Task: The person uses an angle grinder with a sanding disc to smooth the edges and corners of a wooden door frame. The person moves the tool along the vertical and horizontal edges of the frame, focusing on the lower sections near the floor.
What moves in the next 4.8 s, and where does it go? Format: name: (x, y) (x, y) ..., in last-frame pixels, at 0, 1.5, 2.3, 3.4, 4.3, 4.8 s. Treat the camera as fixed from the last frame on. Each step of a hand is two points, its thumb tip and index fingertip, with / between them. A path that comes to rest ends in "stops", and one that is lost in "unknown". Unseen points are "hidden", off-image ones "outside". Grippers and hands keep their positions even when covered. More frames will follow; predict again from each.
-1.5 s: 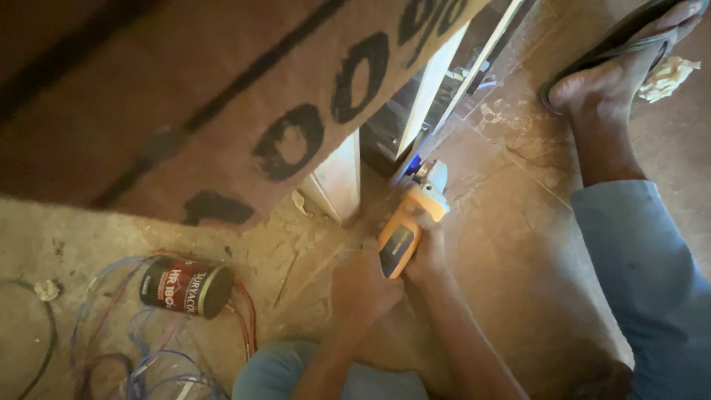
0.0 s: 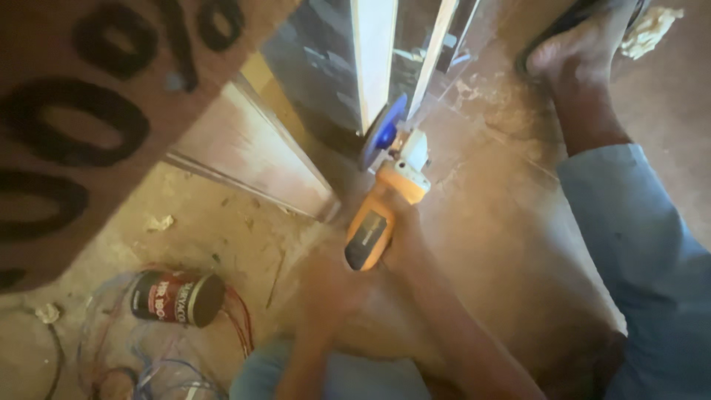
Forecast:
orange angle grinder with blue sanding disc: (387, 194) (389, 207) (457, 237) (395, 206) (393, 197) (399, 195)
left hand: (381, 267)/(358, 243) (385, 273)/(361, 247) (431, 308)/(407, 254) (378, 273)/(360, 254) (371, 273)/(352, 248) (376, 277)/(351, 234)
right hand: (389, 197)/(377, 195) (388, 207)/(381, 198) (454, 243)/(440, 228) (394, 207)/(386, 200) (389, 200)/(384, 194) (399, 187)/(392, 178)

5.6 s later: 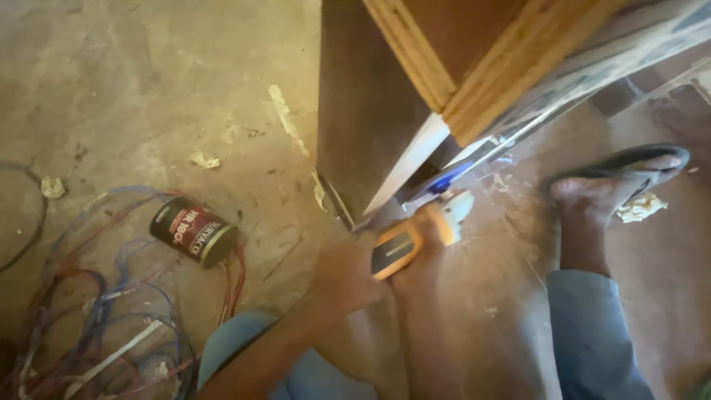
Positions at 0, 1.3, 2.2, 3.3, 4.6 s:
orange angle grinder with blue sanding disc: (425, 224) (415, 232) (453, 213) (514, 278) (507, 276)
left hand: (384, 281)/(377, 241) (367, 281)/(364, 254) (401, 264)/(395, 206) (414, 295)/(418, 275) (406, 232)/(407, 191)
right hand: (425, 215)/(420, 207) (418, 228)/(409, 221) (453, 202)/(446, 194) (515, 279)/(503, 260) (510, 275)/(496, 256)

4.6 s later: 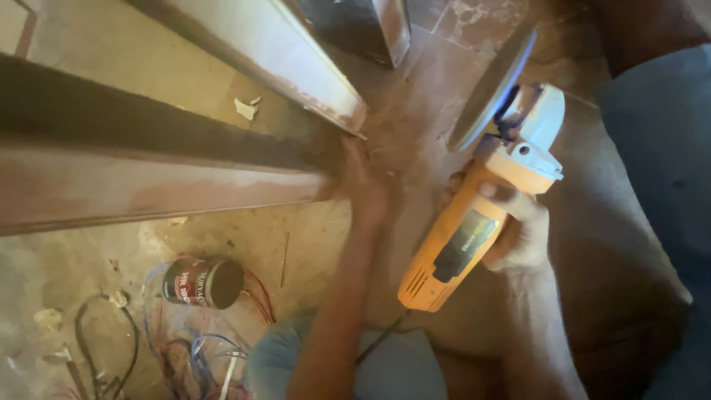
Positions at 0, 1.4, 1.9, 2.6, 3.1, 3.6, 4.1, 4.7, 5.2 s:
orange angle grinder with blue sanding disc: (494, 188) (487, 196) (494, 188) (496, 194) (438, 179) (416, 174) (420, 175) (546, 248) (610, 258)
left hand: (383, 171)/(348, 132) (369, 148)/(383, 115) (373, 176)/(372, 147) (380, 159)/(378, 123) (436, 287)/(404, 241) (415, 268)/(392, 233) (414, 278)/(393, 243) (430, 262)/(438, 259) (458, 328)/(472, 307)
right hand: (492, 191)/(473, 163) (480, 203)/(464, 179) (488, 195)/(473, 173) (489, 196)/(475, 172) (443, 182)/(417, 162) (425, 178)/(400, 163) (434, 179)/(410, 160) (576, 253)/(514, 200) (629, 268)/(590, 214)

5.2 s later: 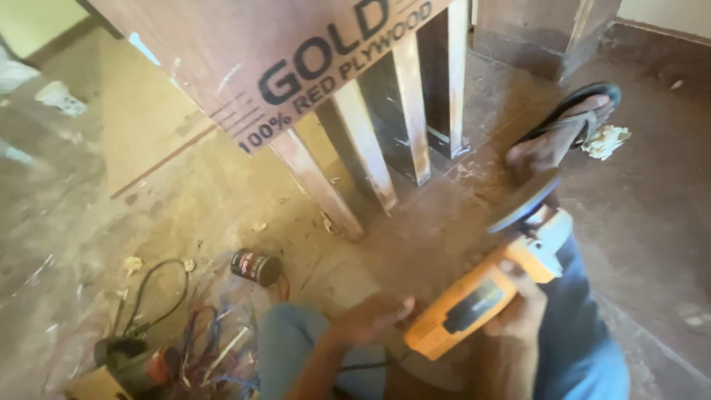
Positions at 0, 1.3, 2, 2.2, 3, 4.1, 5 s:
orange angle grinder with blue sanding disc: (504, 267) (526, 298) (511, 286) (494, 247) (413, 161) stops
left hand: (409, 305)/(418, 310) (353, 147)/(384, 123) (373, 246)/(394, 194) (435, 345)/(432, 265) (396, 208)/(375, 172) (389, 190)/(375, 175) (391, 192)/(376, 172)
right hand: (511, 267)/(501, 246) (528, 302)/(513, 268) (505, 290)/(497, 260) (488, 249)/(490, 222) (395, 164)/(398, 150) (395, 157)/(410, 137) (393, 161)/(405, 139)

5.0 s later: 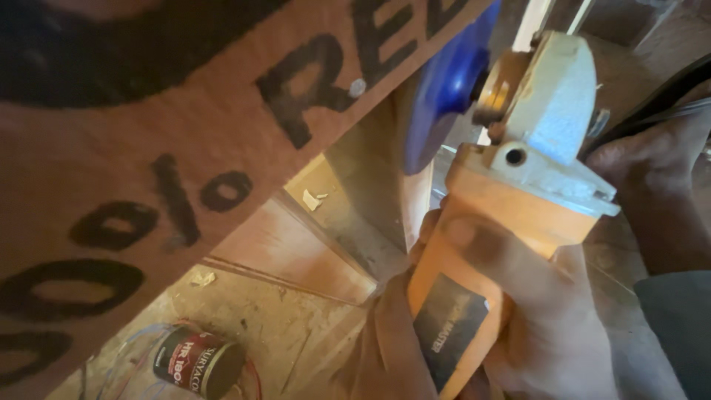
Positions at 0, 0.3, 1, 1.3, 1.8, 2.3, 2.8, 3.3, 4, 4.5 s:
orange angle grinder with blue sanding disc: (503, 209) (511, 191) (516, 193) (511, 197) (517, 192) (516, 191) (507, 228) (515, 182) (523, 189) (525, 180)
left hand: (463, 294)/(415, 250) (465, 295)/(416, 248) (462, 310)/(407, 255) (460, 311)/(404, 254) (459, 319)/(405, 261) (467, 323)/(405, 255) (461, 333)/(402, 266) (463, 335)/(400, 259) (465, 339)/(396, 259) (467, 346)/(398, 263)
right hand: (467, 231)/(473, 160) (467, 216)/(460, 170) (476, 228)/(471, 164) (466, 228)/(461, 173) (469, 223)/(465, 172) (471, 224)/(478, 157) (464, 256)/(468, 191) (468, 226)/(464, 160) (477, 226)/(466, 171) (477, 216)/(467, 157)

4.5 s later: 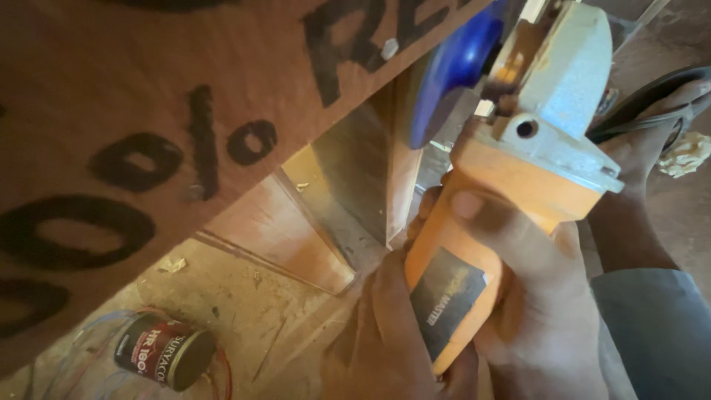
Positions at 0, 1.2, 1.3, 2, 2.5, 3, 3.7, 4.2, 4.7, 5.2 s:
orange angle grinder with blue sanding disc: (512, 187) (491, 209) (483, 215) (471, 221) (482, 221) (493, 215) (504, 210) (481, 226) (462, 247) (476, 255)
right hand: (475, 211)/(467, 164) (461, 225)/(457, 188) (455, 225)/(451, 188) (639, 112)/(651, 76) (463, 235)/(447, 204) (456, 236)/(463, 180) (466, 232)/(464, 190) (456, 247)/(453, 206) (434, 262)/(443, 209) (443, 270)/(456, 215)

